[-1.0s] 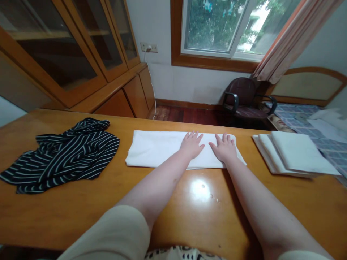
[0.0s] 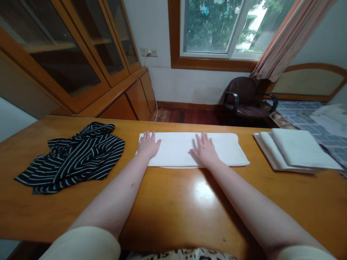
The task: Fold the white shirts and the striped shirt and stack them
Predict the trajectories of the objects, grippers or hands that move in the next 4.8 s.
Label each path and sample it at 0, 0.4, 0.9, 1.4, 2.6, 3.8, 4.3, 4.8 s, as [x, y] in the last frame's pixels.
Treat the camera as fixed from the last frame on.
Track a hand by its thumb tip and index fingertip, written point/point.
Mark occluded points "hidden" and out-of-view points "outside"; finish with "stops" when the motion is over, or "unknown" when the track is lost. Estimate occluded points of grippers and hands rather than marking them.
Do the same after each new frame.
white shirt: [189, 149] [189, 149] [189, 149] [189, 149] [189, 149] [190, 149] [200, 147] [197, 150]
right hand: [192, 148]/[199, 135] [189, 152]/[193, 139] [229, 153]/[240, 144] [198, 143]/[202, 133] [182, 162]/[185, 148] [176, 148]/[180, 136] unknown

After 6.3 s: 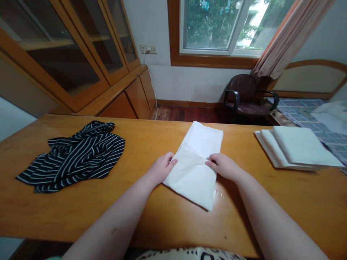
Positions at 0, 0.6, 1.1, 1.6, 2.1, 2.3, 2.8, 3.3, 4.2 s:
white shirt: [195, 162] [198, 160] [198, 160] [192, 156] [193, 157] [193, 157] [193, 157] [193, 157] [194, 151]
left hand: [176, 160]/[174, 163] [185, 164]/[188, 156] [196, 175]/[196, 156] [189, 163]/[187, 151] [193, 172]/[188, 154] [192, 186]/[190, 162] [185, 190]/[184, 159] [171, 160]/[181, 156] [173, 153]/[177, 153]
right hand: [206, 161]/[210, 167] [207, 161]/[211, 164] [209, 159]/[210, 161] [193, 170]/[196, 154] [198, 165]/[201, 152] [198, 166]/[200, 152] [191, 196]/[189, 162] [206, 161]/[200, 160] [213, 156]/[207, 155]

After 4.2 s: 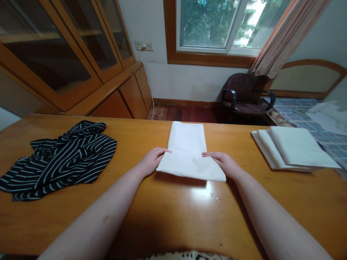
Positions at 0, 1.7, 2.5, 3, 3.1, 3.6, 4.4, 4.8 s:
left hand: [167, 155]/[171, 155] [165, 154]/[166, 154] [169, 153]/[164, 163] [171, 157]/[165, 167] [171, 157]/[164, 168] [168, 154]/[165, 160] [161, 153]/[158, 142] [181, 171]/[185, 156]
right hand: [209, 158]/[202, 157] [201, 168]/[198, 158] [204, 153]/[203, 158] [206, 151]/[206, 157] [205, 150]/[206, 157] [205, 151]/[204, 157] [201, 156]/[205, 162] [196, 170]/[197, 160]

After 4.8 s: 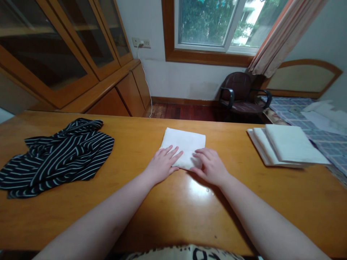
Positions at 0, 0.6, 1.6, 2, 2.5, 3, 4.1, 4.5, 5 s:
white shirt: [184, 148] [183, 147] [185, 170] [187, 173] [186, 173] [185, 169] stops
left hand: [178, 168]/[183, 153] [161, 162]/[173, 158] [175, 164]/[173, 148] [169, 152]/[169, 144] [169, 151]/[171, 147] [173, 157]/[169, 144] [183, 172]/[180, 154] [183, 173]/[178, 154] [179, 164]/[177, 148]
right hand: [193, 167]/[194, 157] [194, 167]/[189, 162] [198, 151]/[198, 152] [198, 151]/[199, 154] [195, 158]/[193, 148] [184, 169]/[191, 149] [183, 171]/[186, 151] [189, 162]/[195, 146] [187, 164]/[189, 148]

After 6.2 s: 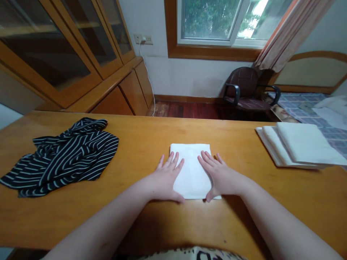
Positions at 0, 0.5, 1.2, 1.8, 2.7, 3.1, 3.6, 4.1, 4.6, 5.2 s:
white shirt: [191, 171] [191, 171] [191, 171] [191, 176] [192, 199] [189, 161] [190, 162] outside outside outside
left hand: [184, 197]/[184, 159] [188, 167]/[188, 151] [177, 157]/[170, 150] [178, 159]/[184, 156] [179, 173]/[186, 163] [170, 153]/[173, 141] [170, 149]/[172, 138] [170, 149]/[174, 144] stops
right hand: [203, 196]/[198, 157] [193, 165]/[191, 149] [204, 155]/[208, 147] [204, 157]/[203, 147] [200, 166]/[188, 169] [222, 148]/[201, 150] [206, 156]/[197, 156] outside outside unknown

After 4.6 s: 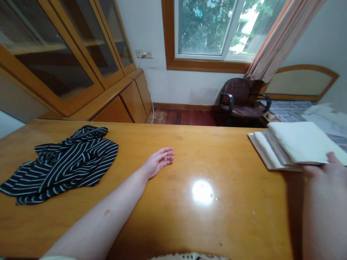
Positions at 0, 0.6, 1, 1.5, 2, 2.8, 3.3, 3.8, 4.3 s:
white shirt: [306, 142] [300, 144] [295, 145] stops
black shirt with white stripes: [68, 164] [68, 164] [68, 164] [68, 164] [68, 164] [77, 164] [139, 159] [167, 166] [170, 169]
left hand: [168, 154]/[172, 150] [169, 154]/[172, 151] [169, 154]/[172, 151] [170, 155]/[173, 151] [166, 154]/[169, 152] [126, 148]/[125, 148] [182, 162]/[183, 161] [187, 164]/[190, 156] [172, 164]/[175, 154]

